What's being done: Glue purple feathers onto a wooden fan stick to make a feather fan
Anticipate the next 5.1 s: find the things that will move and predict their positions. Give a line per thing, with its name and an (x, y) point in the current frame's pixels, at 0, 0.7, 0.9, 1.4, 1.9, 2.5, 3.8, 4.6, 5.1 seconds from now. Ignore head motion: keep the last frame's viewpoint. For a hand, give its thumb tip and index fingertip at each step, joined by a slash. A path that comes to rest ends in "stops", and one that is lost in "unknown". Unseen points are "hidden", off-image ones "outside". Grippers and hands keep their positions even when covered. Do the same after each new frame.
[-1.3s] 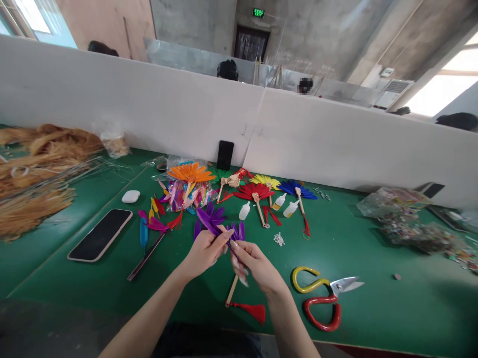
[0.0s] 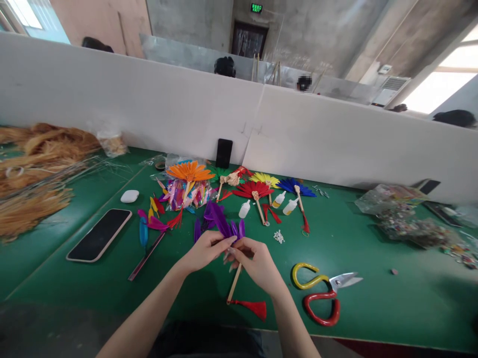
purple feather: (221, 221) (206, 215) (200, 219) (217, 229) (226, 226) (239, 222) (246, 190) (230, 181) (250, 190)
left hand: (235, 239)/(223, 257) (216, 232)/(204, 244) (211, 232)/(205, 247) (230, 251)/(219, 265) (241, 246)/(231, 262) (258, 236)/(250, 253) (256, 207)/(246, 220) (244, 197)/(234, 215) (255, 211)/(241, 224)
right hand: (228, 248)/(230, 255) (213, 243)/(214, 258) (220, 249)/(220, 265) (226, 272)/(221, 280) (243, 266)/(243, 291) (260, 261)/(259, 266) (253, 223)/(252, 233) (243, 218)/(244, 229) (250, 226)/(250, 233)

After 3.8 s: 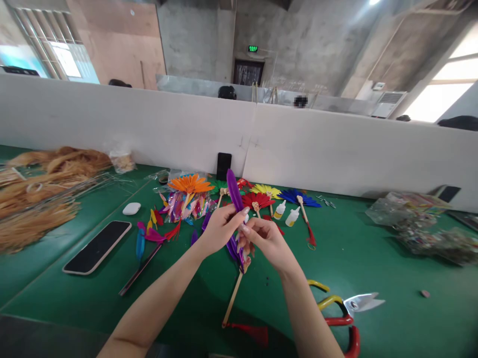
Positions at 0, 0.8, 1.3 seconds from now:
purple feather: (236, 194) (219, 185) (241, 194)
left hand: (246, 210)/(237, 225) (233, 200)/(224, 219) (245, 215)/(231, 229)
right hand: (241, 226)/(242, 238) (232, 221)/(234, 233) (240, 230)/(241, 239)

